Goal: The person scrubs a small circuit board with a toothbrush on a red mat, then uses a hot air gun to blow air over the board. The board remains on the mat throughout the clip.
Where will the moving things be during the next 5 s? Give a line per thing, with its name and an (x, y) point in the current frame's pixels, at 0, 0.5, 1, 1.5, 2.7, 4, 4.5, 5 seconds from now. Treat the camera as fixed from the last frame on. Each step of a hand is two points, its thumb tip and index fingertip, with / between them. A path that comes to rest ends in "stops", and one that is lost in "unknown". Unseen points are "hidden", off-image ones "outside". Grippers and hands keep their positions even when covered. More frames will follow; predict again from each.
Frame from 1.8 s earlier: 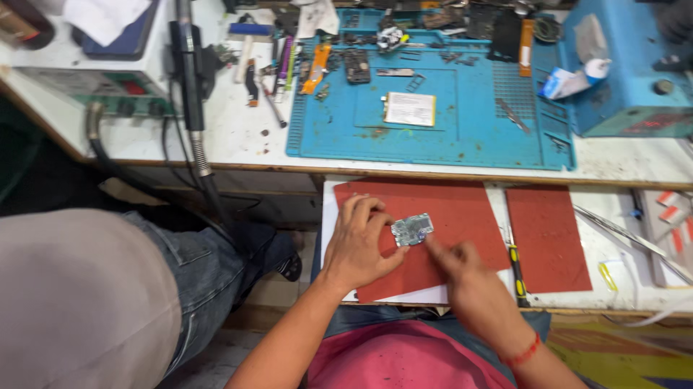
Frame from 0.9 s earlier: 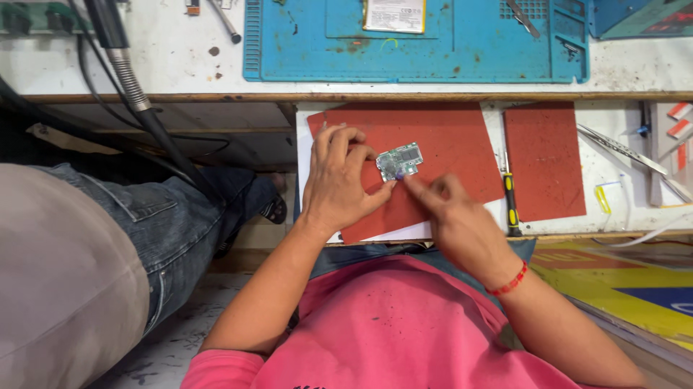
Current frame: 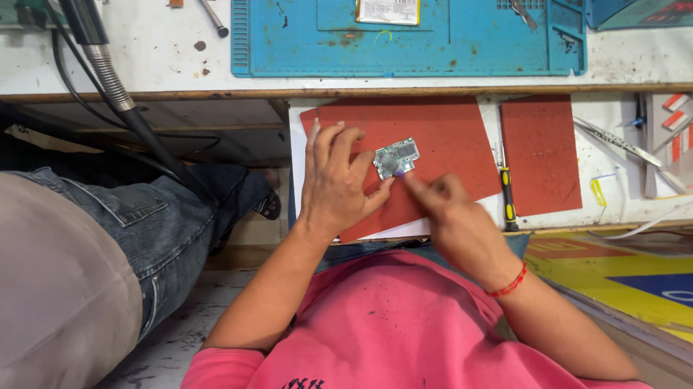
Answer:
purple toothbrush: (396, 172) (412, 157) (409, 142) (386, 159) (399, 168) (407, 151) (414, 142) (411, 143)
right hand: (434, 208)/(409, 171) (446, 195)/(422, 165) (439, 187)/(419, 151) (431, 207)/(403, 167) (442, 207)/(411, 171) (440, 193)/(414, 155) (441, 189)/(423, 149) (442, 193)/(422, 155)

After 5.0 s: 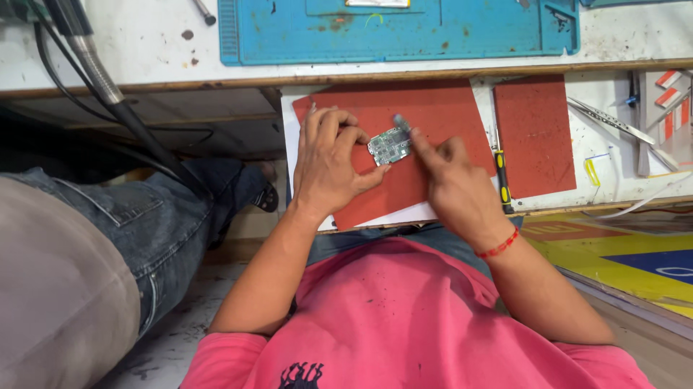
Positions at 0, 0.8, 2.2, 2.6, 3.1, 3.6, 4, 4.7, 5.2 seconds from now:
purple toothbrush: (405, 128) (381, 155) (402, 131) (392, 150) (403, 146) (406, 131) (387, 152) (389, 155) (392, 149)
right hand: (437, 177)/(417, 139) (420, 187)/(392, 156) (435, 173)/(414, 141) (429, 181)/(403, 147) (436, 179)/(409, 146) (440, 163)/(414, 123) (427, 175)/(387, 139) (430, 181)/(389, 141) (424, 178)/(388, 139)

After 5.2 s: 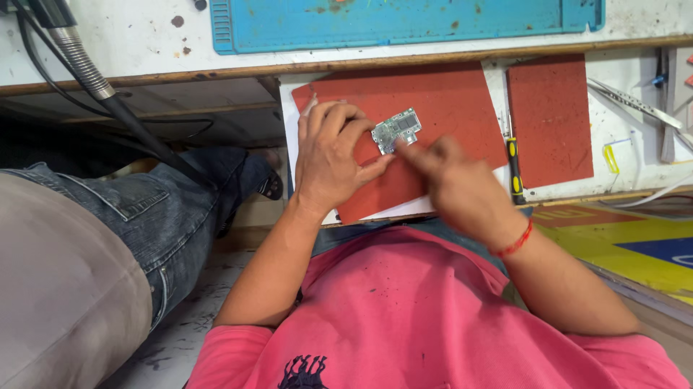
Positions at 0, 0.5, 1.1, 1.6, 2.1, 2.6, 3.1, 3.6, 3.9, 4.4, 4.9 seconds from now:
purple toothbrush: (394, 142) (401, 149) (407, 121) (409, 116) (410, 108) (412, 110) (414, 111) (416, 117) (397, 143) (386, 146) (394, 156)
right hand: (427, 171)/(390, 131) (439, 169)/(398, 131) (441, 163)/(411, 124) (438, 160)/(412, 117) (431, 146)/(414, 108) (440, 155)/(420, 118) (443, 154)/(426, 119) (448, 166)/(425, 127) (440, 178)/(406, 144) (428, 178)/(395, 146) (433, 184)/(402, 150)

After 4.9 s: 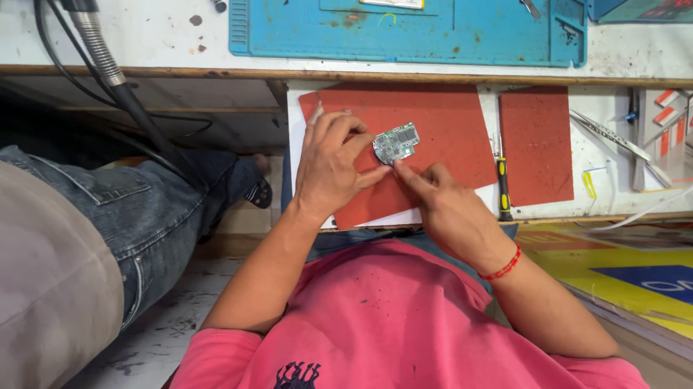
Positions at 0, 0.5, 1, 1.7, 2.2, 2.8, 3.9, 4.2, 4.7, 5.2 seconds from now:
purple toothbrush: (388, 159) (389, 151) (401, 145) (386, 150) (390, 141) (386, 142) (402, 142) (394, 152) (391, 152) (390, 158)
right hand: (423, 188)/(396, 154) (434, 184)/(398, 151) (434, 182)/(408, 149) (427, 176)/(395, 149) (420, 178)/(396, 139) (412, 185)/(387, 137) (437, 174)/(401, 140) (436, 181)/(399, 146) (429, 182)/(403, 151) (427, 184)/(395, 153)

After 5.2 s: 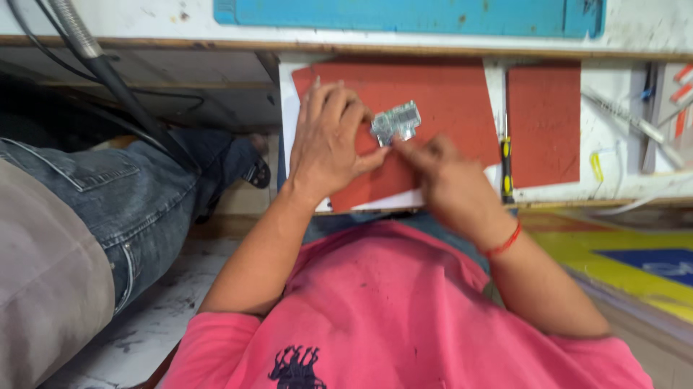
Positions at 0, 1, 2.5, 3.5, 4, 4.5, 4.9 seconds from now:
purple toothbrush: (390, 138) (391, 126) (388, 121) (390, 127) (397, 136) (382, 134) (412, 136)
right hand: (428, 166)/(395, 133) (425, 164)/(396, 129) (416, 165)/(397, 124) (428, 159)/(397, 126) (433, 167)/(405, 130) (425, 167)/(395, 132) (449, 174)/(428, 137)

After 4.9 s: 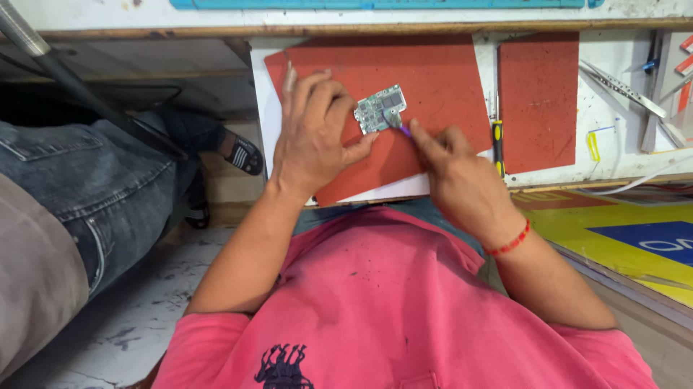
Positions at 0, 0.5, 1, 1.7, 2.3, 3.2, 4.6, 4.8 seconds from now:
purple toothbrush: (400, 125) (379, 121) (368, 122) (398, 86) (388, 106) (389, 107) (372, 119) (395, 110)
right hand: (439, 165)/(416, 126) (421, 161)/(392, 125) (409, 156)/(379, 120) (421, 130)/(406, 90) (420, 140)/(389, 98) (422, 149)/(393, 109) (408, 151)/(371, 109) (427, 159)/(397, 108)

